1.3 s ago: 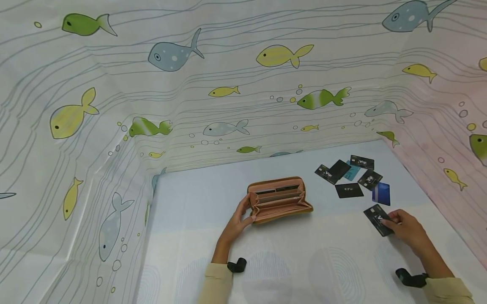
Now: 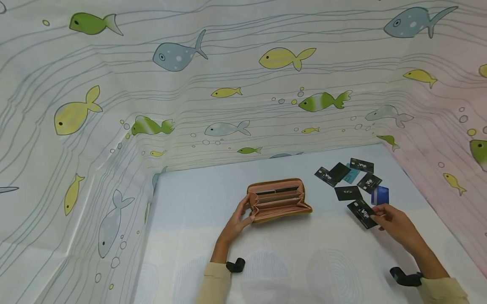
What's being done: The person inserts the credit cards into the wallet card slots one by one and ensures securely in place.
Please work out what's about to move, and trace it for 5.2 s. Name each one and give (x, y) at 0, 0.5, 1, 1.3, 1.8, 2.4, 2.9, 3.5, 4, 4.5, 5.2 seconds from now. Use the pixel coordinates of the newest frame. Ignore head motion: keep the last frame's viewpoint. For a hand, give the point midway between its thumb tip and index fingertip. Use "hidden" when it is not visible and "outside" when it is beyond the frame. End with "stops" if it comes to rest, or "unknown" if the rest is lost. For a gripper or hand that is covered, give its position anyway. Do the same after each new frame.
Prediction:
black VIP card with chip: (363, 214) (346, 201) (317, 184) (297, 180) (278, 180) (264, 181) (261, 181) (261, 184) (261, 185) stops
right hand: (369, 214) (353, 202) (322, 185) (302, 180) (280, 179) (268, 180) (265, 181) (263, 183) stops

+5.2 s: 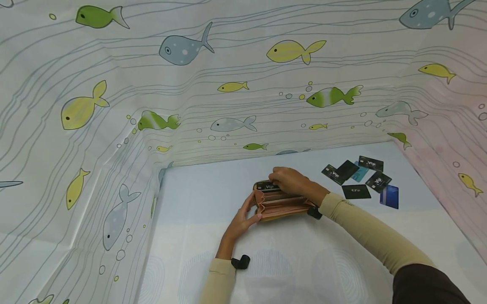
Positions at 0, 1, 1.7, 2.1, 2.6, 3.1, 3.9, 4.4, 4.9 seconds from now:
right hand: (268, 183) (267, 186) (264, 186) (265, 186) (266, 190) (266, 191) (264, 187) (279, 183) (319, 174)

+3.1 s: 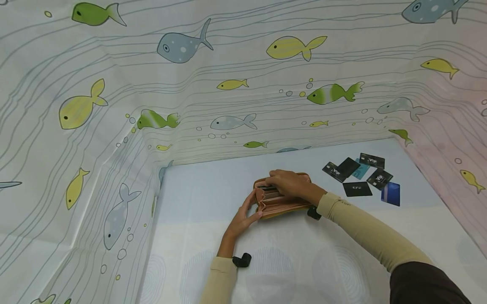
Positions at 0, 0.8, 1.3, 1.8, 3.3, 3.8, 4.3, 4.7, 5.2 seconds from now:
right hand: (266, 189) (265, 185) (280, 182) (320, 172) (354, 190) (355, 190) (357, 188) (361, 187) (361, 185)

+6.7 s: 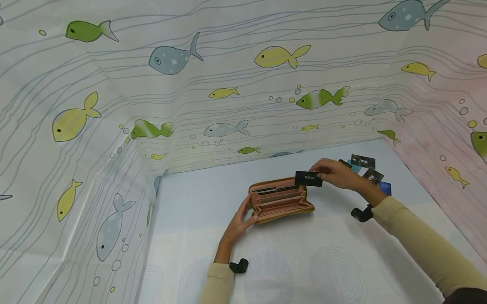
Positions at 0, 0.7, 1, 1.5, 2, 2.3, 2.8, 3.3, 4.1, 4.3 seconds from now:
black card with small VIP lettering: (309, 178) (292, 176) (289, 179) (288, 179) (287, 182) (289, 181) (289, 183) stops
right hand: (310, 174) (293, 172) (290, 174) (289, 175) (289, 177) (290, 177) (290, 179) stops

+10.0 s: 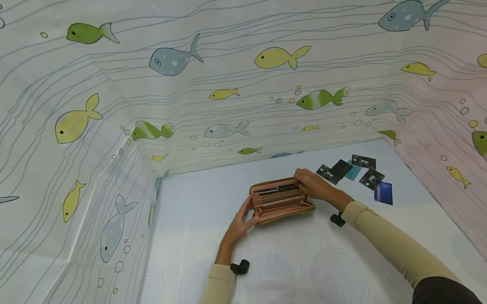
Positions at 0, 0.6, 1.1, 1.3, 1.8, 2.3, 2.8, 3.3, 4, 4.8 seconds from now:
right hand: (292, 185) (309, 176) (338, 172) (339, 172) (337, 170) (337, 170) (337, 171) (336, 169) (352, 161) (340, 165)

